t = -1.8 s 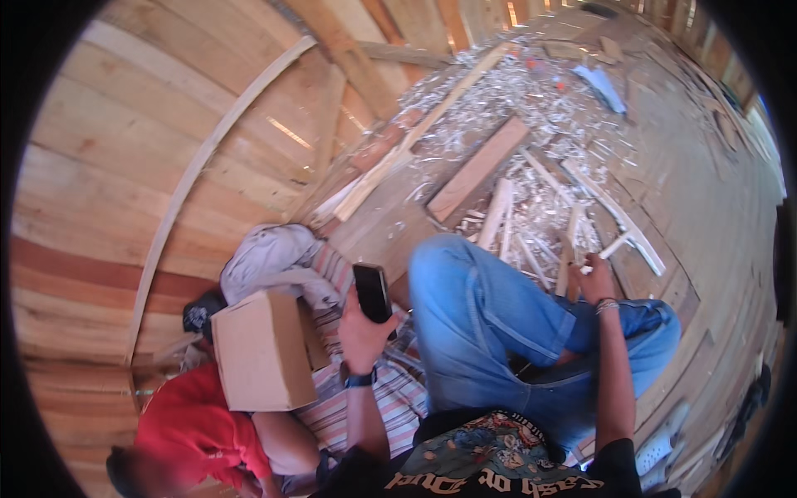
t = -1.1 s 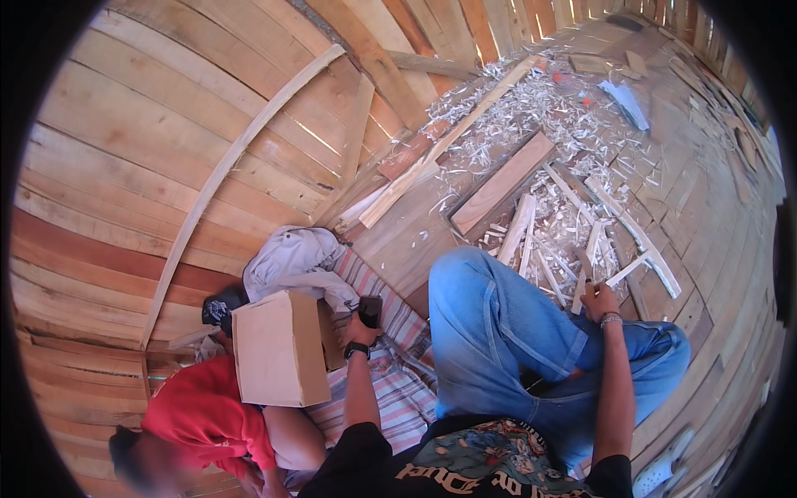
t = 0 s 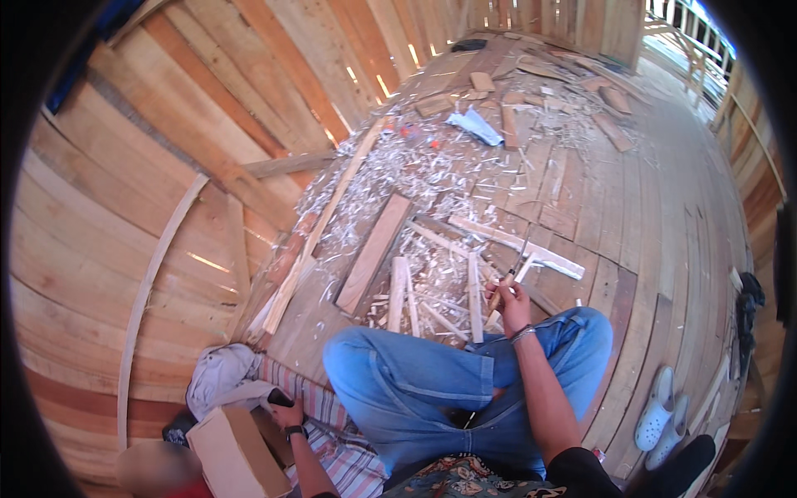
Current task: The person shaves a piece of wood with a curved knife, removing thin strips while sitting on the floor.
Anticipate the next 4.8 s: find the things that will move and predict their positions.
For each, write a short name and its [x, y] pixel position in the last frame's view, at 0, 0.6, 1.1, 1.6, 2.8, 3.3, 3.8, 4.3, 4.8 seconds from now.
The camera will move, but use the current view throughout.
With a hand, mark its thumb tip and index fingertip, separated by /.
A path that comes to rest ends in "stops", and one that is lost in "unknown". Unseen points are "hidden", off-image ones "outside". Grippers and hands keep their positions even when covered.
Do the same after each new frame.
curved knife with wooden handle: [512, 274] [531, 272] [503, 280] [474, 294] [478, 296] [507, 279] [496, 281] [482, 285] [464, 299]
short pale strip of wood: [474, 296] [464, 286] [455, 293] [457, 320] [456, 320] [467, 308] [454, 293] [442, 302] [431, 279]
left hand: [300, 401]/[270, 405] [476, 322]/[460, 318] [449, 322]/[440, 311] [452, 336]/[445, 322] [451, 332]/[446, 323] [455, 331]/[450, 325] [446, 322]/[440, 310] [430, 313]/[425, 301] [429, 281]/[425, 269]
right hand: [503, 282]/[499, 282] [521, 281]/[521, 270] [483, 291]/[488, 293] [469, 309]/[476, 307] [474, 307]/[481, 305] [491, 291]/[497, 294] [484, 294]/[486, 294] [477, 300]/[476, 302] [461, 312]/[465, 313]

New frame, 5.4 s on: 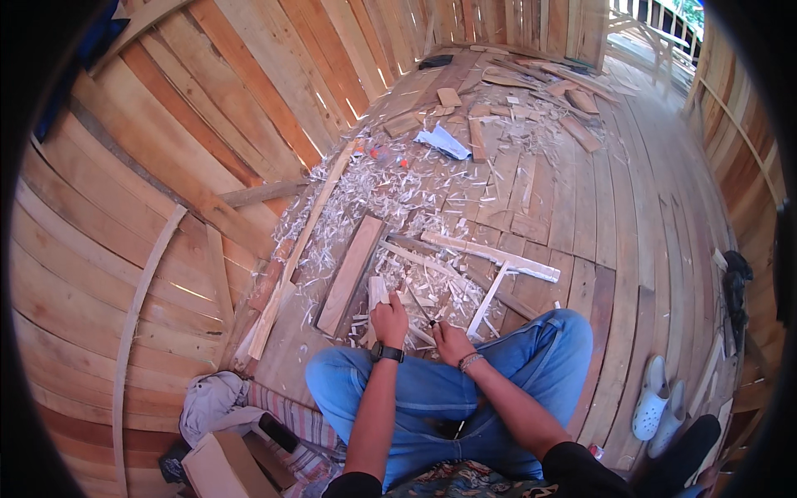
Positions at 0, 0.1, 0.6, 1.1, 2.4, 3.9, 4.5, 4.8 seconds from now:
left hand: [393, 294]/[394, 307] [393, 294]/[391, 309] [392, 298]/[397, 316] [388, 302]/[391, 320] [391, 304]/[387, 318] [392, 304]/[397, 322] stops

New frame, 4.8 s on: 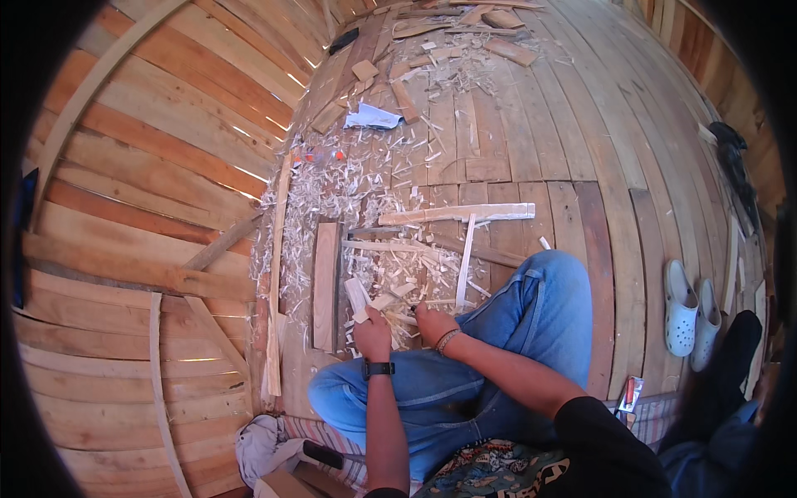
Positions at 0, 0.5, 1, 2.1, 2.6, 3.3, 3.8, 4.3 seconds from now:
short pale strip of wood: [382, 301] [382, 302] [381, 302] [366, 287] [371, 292] [383, 294] stops
left hand: [368, 307]/[378, 324] [367, 307]/[378, 324] [369, 307]/[377, 322] [369, 283]/[373, 298] [371, 289]/[376, 304] [367, 297]/[372, 310] stops

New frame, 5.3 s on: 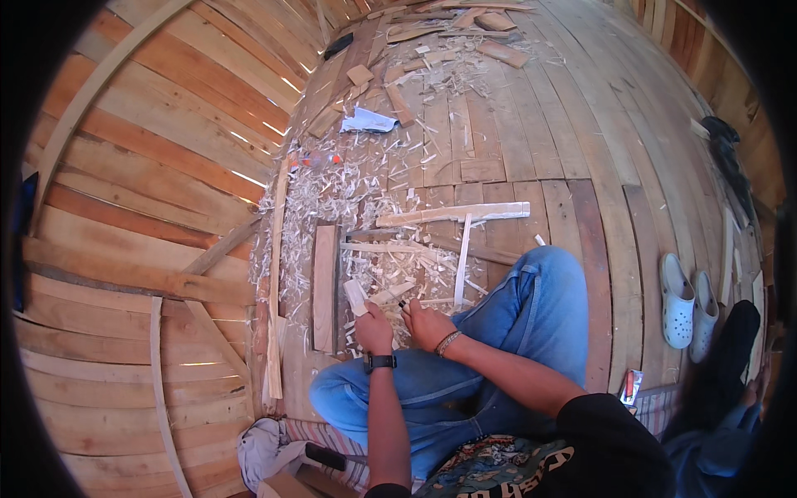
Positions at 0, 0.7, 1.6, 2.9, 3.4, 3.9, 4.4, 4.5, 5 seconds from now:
curved knife with wooden handle: [401, 301] [411, 304] [401, 306] [426, 306] [404, 292] [417, 299] [417, 303] [407, 291] [413, 289]
left hand: [368, 300]/[372, 314] [370, 303]/[374, 317] [368, 303]/[374, 316] [381, 291]/[389, 305] [377, 298]/[387, 311] stops

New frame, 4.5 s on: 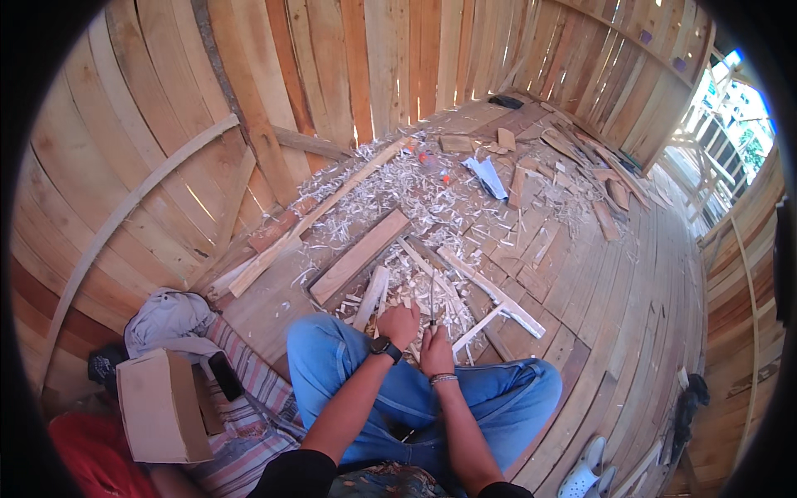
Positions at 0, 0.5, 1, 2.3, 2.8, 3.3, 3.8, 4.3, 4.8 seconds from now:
curved knife with wooden handle: [432, 314] [436, 316] [432, 327] [438, 318] [437, 317] [438, 323] [432, 334] [421, 328] [441, 322]
right hand: [426, 332]/[434, 335] [428, 333]/[436, 336] [427, 334]/[435, 338] [435, 331]/[440, 337] [431, 329]/[436, 335] [427, 330]/[432, 337] [425, 331]/[431, 340] [420, 330]/[413, 343] [434, 322]/[429, 331]

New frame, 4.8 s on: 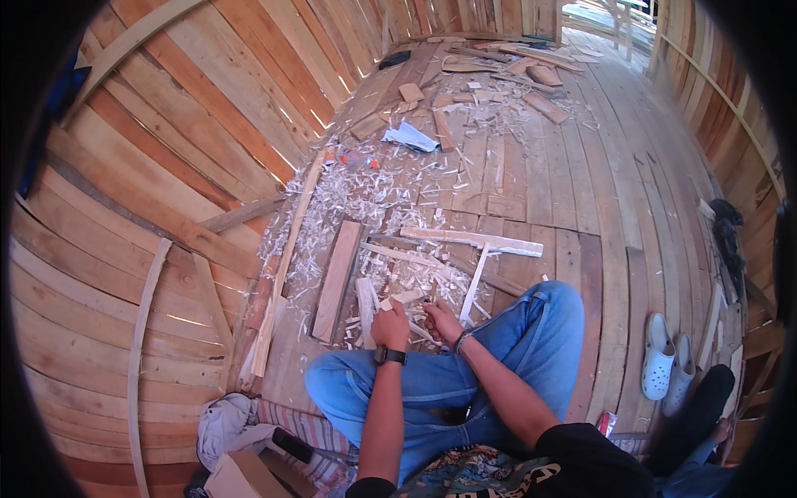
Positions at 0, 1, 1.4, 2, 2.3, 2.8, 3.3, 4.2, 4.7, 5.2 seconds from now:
curved knife with wooden handle: [433, 300] [428, 309] [422, 313] [438, 314] [425, 308] [430, 313] [427, 316] [434, 313] [434, 310] [422, 313]
right hand: [426, 304]/[428, 315] [422, 319]/[431, 318] [419, 324]/[429, 322] [432, 326]/[440, 324] [422, 321]/[431, 318] stops

